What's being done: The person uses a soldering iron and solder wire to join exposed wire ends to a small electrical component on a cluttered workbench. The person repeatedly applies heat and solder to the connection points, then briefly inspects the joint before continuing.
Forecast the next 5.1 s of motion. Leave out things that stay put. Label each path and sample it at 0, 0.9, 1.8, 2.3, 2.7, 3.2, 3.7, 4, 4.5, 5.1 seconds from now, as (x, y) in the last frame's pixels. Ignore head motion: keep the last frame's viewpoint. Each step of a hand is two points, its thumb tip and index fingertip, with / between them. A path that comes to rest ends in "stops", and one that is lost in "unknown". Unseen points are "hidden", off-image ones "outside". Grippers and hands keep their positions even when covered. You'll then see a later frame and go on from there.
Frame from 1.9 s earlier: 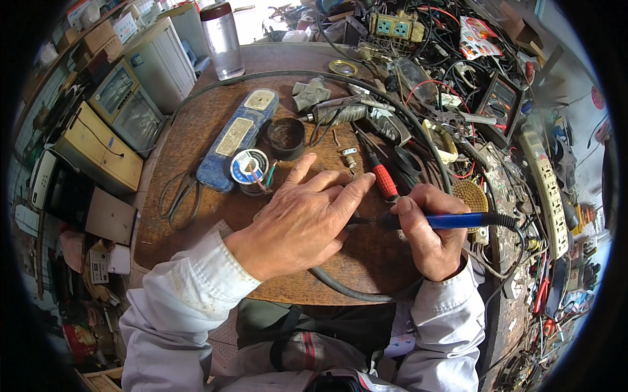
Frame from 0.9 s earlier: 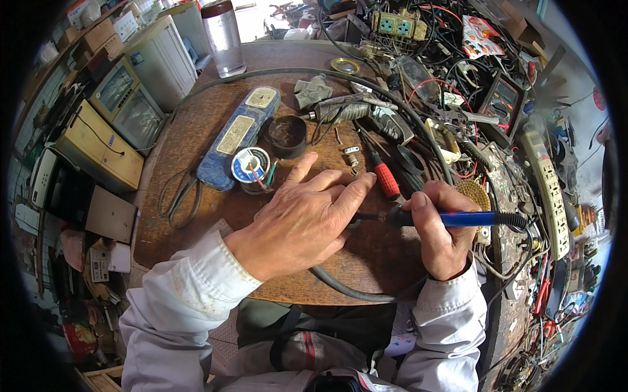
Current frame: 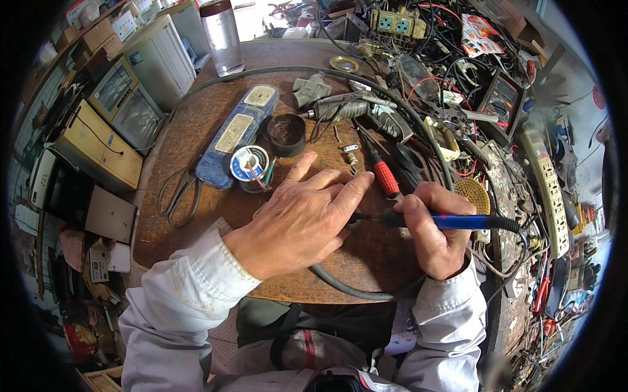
blue soldering iron: (432, 221) (431, 225) (425, 226) (431, 220) (431, 218) (432, 220) (427, 209) (428, 209) (458, 167) (435, 174)
left hand: (340, 229)/(363, 176) (340, 229)/(363, 176) (340, 228)/(365, 174) (342, 230)/(366, 175) (341, 230)/(365, 175) (338, 226)/(364, 177) (348, 231)/(370, 176) (347, 228)/(367, 176) (295, 159)/(301, 100) (245, 124)/(249, 116)
right hand: (409, 201)/(406, 215) (408, 214)/(409, 218) (406, 239)/(404, 220) (401, 214)/(418, 217) (405, 215)/(415, 214) (409, 216)/(417, 215) (402, 214)/(407, 202) (409, 218)/(408, 205) (463, 152)/(459, 161) (436, 156)/(435, 168)

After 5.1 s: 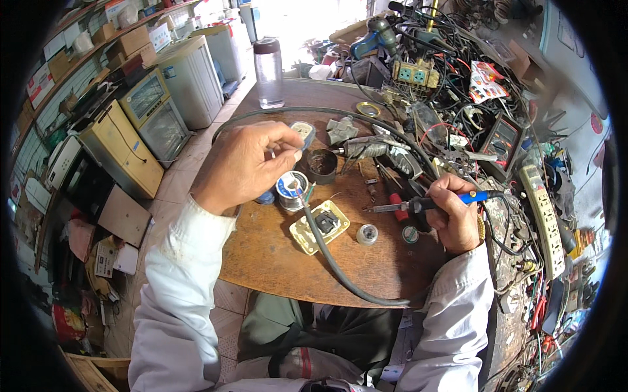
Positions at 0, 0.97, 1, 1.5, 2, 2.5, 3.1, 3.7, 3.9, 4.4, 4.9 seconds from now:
blue soldering iron: (437, 202) (441, 191) (441, 192) (437, 193) (422, 183) (395, 201) (396, 213) (394, 219) (411, 204) (435, 188) (430, 191)
left hand: (293, 153)/(296, 147) (288, 157)/(288, 149) (284, 156)/(285, 147) (279, 179)/(292, 159) (296, 199)/(292, 194) (301, 201)/(297, 195) (314, 205)/(310, 202) (314, 203)/(310, 205) (297, 166)/(293, 170) (332, 195)/(327, 187) (293, 125)/(295, 134)
right hand: (438, 188)/(436, 198) (445, 175)/(434, 185) (445, 176)/(434, 185) (444, 177)/(433, 186) (437, 167)/(413, 173) (400, 193)/(388, 188) (395, 215)/(391, 203) (392, 221)/(390, 209) (412, 201)/(408, 192) (435, 178)/(428, 174) (431, 180)/(424, 176)

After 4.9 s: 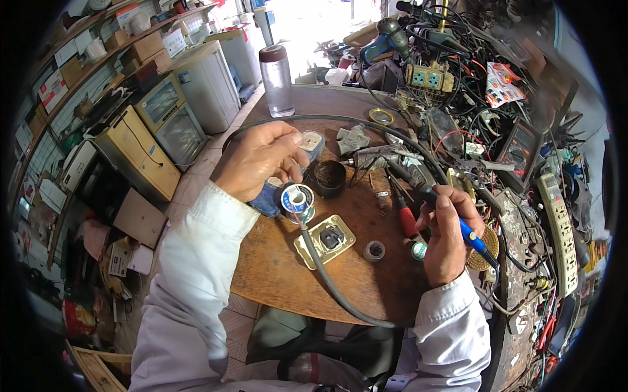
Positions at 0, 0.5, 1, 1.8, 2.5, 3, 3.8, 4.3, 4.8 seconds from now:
blue soldering iron: (442, 207) (422, 215) (399, 226) (391, 230) stops
solder wire strand: (303, 186) (300, 187) (310, 189) (311, 190) stops
left hand: (298, 137)/(301, 145) (278, 188)/(286, 189) (297, 195)/(296, 191) (297, 198)/(298, 193) (298, 199)/(299, 193) (299, 200)/(299, 194) stops
right hand: (443, 196)/(435, 190) (423, 212)/(419, 202) (396, 232)/(393, 216) (387, 234)/(383, 219) stops

